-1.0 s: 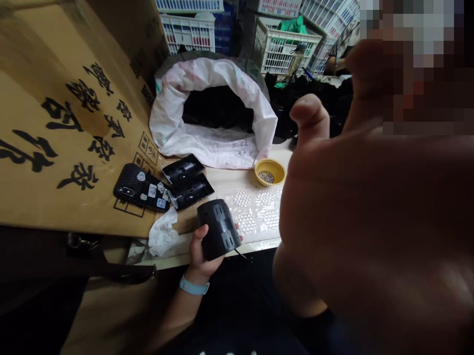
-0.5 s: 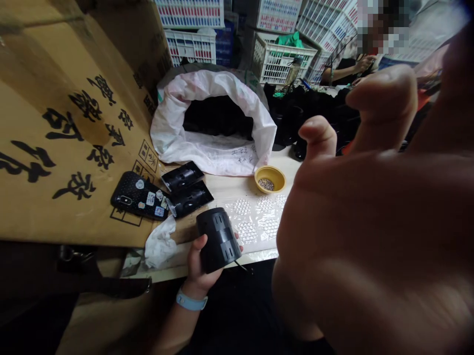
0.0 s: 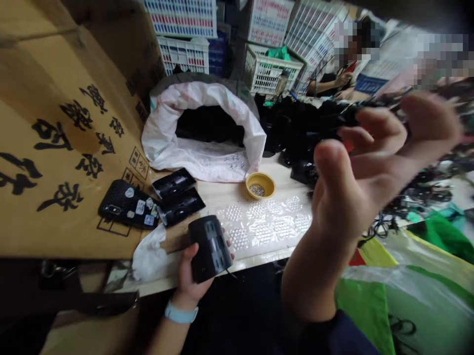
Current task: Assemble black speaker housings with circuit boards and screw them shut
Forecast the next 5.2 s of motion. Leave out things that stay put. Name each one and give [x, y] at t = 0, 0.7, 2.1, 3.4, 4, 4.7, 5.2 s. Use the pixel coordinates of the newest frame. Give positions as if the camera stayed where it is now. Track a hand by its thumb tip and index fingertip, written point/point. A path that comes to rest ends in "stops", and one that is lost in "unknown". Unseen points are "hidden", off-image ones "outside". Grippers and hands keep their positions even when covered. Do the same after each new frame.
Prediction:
black cylindrical speaker housing: [210, 248] [211, 253] [212, 264] [206, 267] [208, 265] [202, 274] [212, 275]
red electric screwdriver: hidden [335, 157] [252, 198] [238, 258] [320, 224] [286, 242] [348, 269]
left hand: [199, 242]/[213, 228] [201, 248]/[215, 229] [205, 254]/[225, 255] [204, 246]/[207, 245] [199, 259]/[223, 248] [193, 265]/[221, 263] [201, 274]/[222, 245]
right hand: [353, 146]/[367, 106] [305, 159]/[317, 148] [209, 239]/[219, 230] [189, 328]/[206, 286] [292, 215]/[287, 212] [233, 276]/[240, 263] [279, 243]/[284, 240]

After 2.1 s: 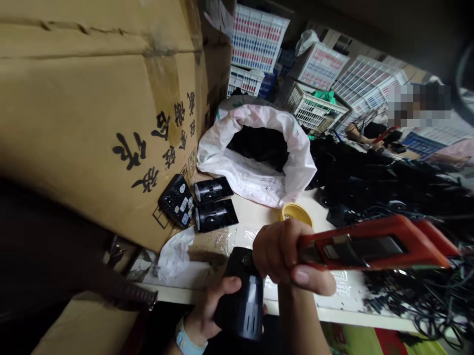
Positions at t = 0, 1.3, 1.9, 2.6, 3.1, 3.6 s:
black cylindrical speaker housing: [241, 294] [234, 294] [239, 293] [232, 302] [246, 310] [236, 296]
red electric screwdriver: [363, 247] [367, 329] [454, 315] [424, 329] outside outside
left hand: [237, 279]/[255, 287] [238, 267]/[241, 267] [234, 283]/[256, 279] [224, 286]/[254, 297] [236, 304]/[260, 275] [222, 288]/[243, 256]
right hand: [291, 276]/[296, 266] outside/[279, 337] [403, 284]/[388, 276] [324, 342]/[326, 324] [392, 321]/[396, 318] [358, 319]/[354, 315]

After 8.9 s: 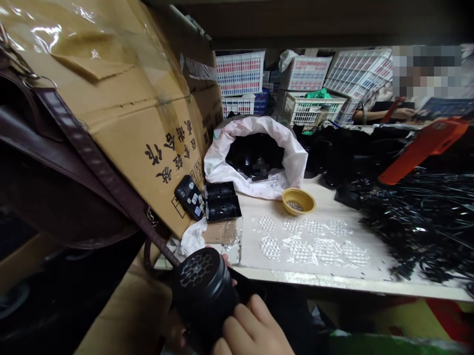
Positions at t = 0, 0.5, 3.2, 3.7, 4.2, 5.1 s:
black cylindrical speaker housing: [205, 296] [217, 313] hidden hidden [213, 314] [221, 229]
black U-shaped bracket: hidden outside [256, 349] outside [258, 338] [253, 223]

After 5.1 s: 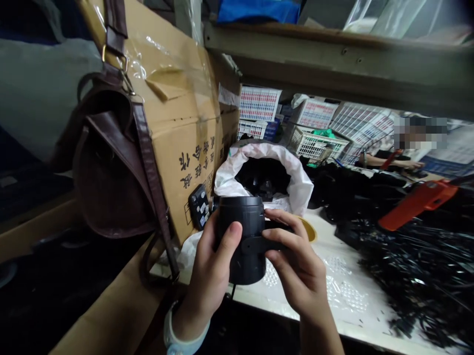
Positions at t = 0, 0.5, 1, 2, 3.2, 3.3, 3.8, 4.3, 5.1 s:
black cylindrical speaker housing: [241, 240] [245, 252] [235, 253] [243, 262] [242, 256] [242, 255] [241, 253] [244, 253] [242, 256]
red electric screwdriver: [415, 205] [415, 205] [415, 205] [415, 205] [415, 205] [415, 205] [415, 205] [402, 201] [305, 206]
black U-shaped bracket: [273, 240] [266, 250] [252, 250] [262, 256] [258, 253] [259, 253] [259, 252] stops
left hand: [233, 222]/[233, 208] [245, 238]/[234, 225] unknown
right hand: [268, 251]/[264, 238] [264, 256]/[260, 246] [251, 253]/[244, 246] [295, 226]/[296, 228] [243, 254]/[250, 243] [244, 255]/[251, 241] [251, 249]/[259, 229] [382, 186]/[392, 197] [268, 206]/[274, 205]

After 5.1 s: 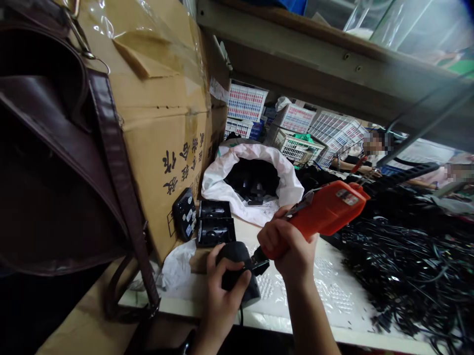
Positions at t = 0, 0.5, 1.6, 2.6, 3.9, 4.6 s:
black cylindrical speaker housing: [238, 273] [236, 272] [228, 270] [234, 273] stops
red electric screwdriver: [315, 219] [304, 218] [398, 208] stops
black U-shaped bracket: [259, 264] [254, 266] [225, 248] [223, 271] stops
left hand: [246, 269]/[241, 271] [244, 272]/[242, 262] [205, 261]/[202, 248] [232, 269]/[239, 262] [231, 273]/[237, 263] [231, 274]/[236, 264]
right hand: [275, 219]/[279, 216] [253, 230]/[264, 227] [234, 318]/[253, 228] [275, 225]/[280, 229] [236, 272]/[245, 275] [236, 265]/[245, 268]

